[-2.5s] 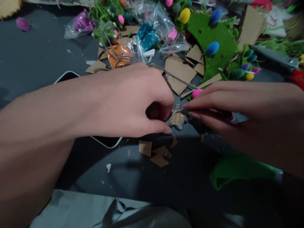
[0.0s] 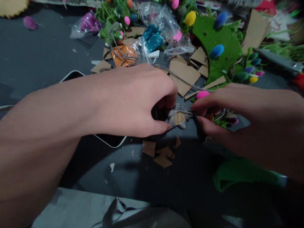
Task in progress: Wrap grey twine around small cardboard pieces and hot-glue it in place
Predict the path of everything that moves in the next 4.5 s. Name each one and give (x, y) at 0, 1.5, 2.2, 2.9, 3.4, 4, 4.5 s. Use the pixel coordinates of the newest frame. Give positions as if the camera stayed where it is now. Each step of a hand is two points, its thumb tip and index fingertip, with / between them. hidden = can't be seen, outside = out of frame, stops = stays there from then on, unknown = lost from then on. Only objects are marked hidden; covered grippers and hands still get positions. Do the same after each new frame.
length of grey twine: (186, 83) (184, 81) (185, 81) (192, 85) (191, 84) stops
left hand: (169, 118)/(163, 110) (173, 123)/(160, 109) (172, 121)/(161, 108) (172, 116)/(169, 99) (170, 117)/(166, 106) (172, 118)/(163, 104) (172, 117)/(161, 105)
right hand: (204, 118)/(196, 113) (200, 119)/(187, 120) (206, 118)/(188, 114) (203, 118)/(193, 116) (201, 112)/(183, 113) (200, 115)/(179, 110) (197, 119)/(177, 109)

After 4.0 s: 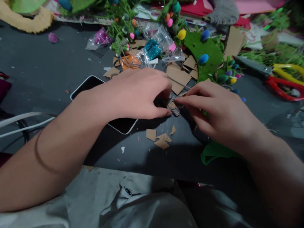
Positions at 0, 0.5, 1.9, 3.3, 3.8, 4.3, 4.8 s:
left hand: (169, 110)/(162, 101) (169, 110)/(160, 101) (176, 88)/(159, 100) (156, 98)/(162, 97) (157, 102)/(165, 104) (157, 100)/(160, 100) (155, 101)/(159, 104)
right hand: (189, 107)/(174, 105) (187, 111)/(172, 104) (175, 117)/(175, 105) stops

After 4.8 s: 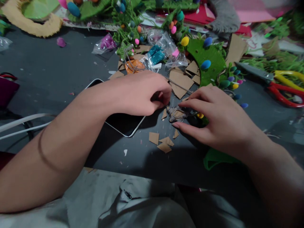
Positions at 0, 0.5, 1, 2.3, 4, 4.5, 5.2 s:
left hand: (158, 105)/(162, 108) (153, 96)/(149, 94) (150, 80)/(132, 87) (161, 98)/(160, 102) (162, 103)/(168, 106) (160, 103)/(164, 107) (151, 100)/(156, 103)

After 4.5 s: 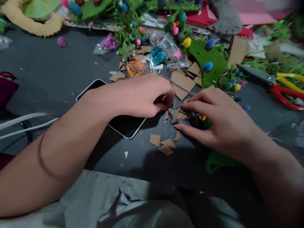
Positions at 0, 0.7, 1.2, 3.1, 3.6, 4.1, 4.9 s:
left hand: (162, 104)/(165, 108) (153, 101)/(157, 104) (143, 98)/(144, 101) (163, 102)/(166, 107) (154, 94)/(159, 98) unknown

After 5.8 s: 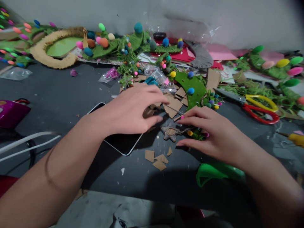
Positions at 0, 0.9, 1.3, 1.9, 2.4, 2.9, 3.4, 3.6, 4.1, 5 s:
twine-wrapped cardboard star: (170, 132) (173, 126) (175, 123) (176, 120) (176, 118) (177, 115) (178, 112) (178, 113) (172, 130) (172, 126)
left hand: (163, 118)/(163, 112) (170, 133)/(171, 121) (173, 130)/(172, 118) (175, 130)/(172, 117) (175, 126)/(172, 112) (176, 124)/(173, 110) (177, 122)/(176, 107) (180, 127)/(176, 108) (160, 129)/(180, 116) (162, 130)/(171, 119)
right hand: (179, 142)/(177, 124) (186, 127)/(182, 126) (188, 125)/(180, 121) (185, 125)/(177, 120) (190, 125)/(177, 116) (188, 122)/(182, 109) (189, 120)/(186, 113) (190, 119)/(185, 115) (186, 130)/(178, 126) (187, 128)/(184, 127)

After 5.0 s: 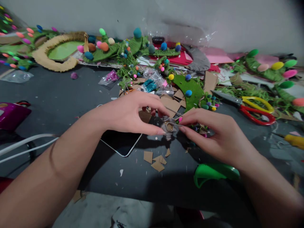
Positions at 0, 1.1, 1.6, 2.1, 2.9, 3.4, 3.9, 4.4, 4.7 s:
twine-wrapped cardboard star: (170, 127) (174, 118) (174, 119) (175, 119) (176, 115) stops
left hand: (160, 131)/(169, 120) (167, 124)/(171, 113) (167, 124)/(171, 115) (167, 124)/(175, 113) (171, 120)/(177, 110) (172, 120)/(176, 109) stops
right hand: (184, 129)/(181, 129) (188, 126)/(181, 121) (188, 125)/(180, 119) (188, 125)/(179, 116) (190, 125)/(178, 114) (191, 122)/(182, 113) (196, 123)/(182, 119) (191, 121)/(184, 116) (191, 126)/(182, 117)

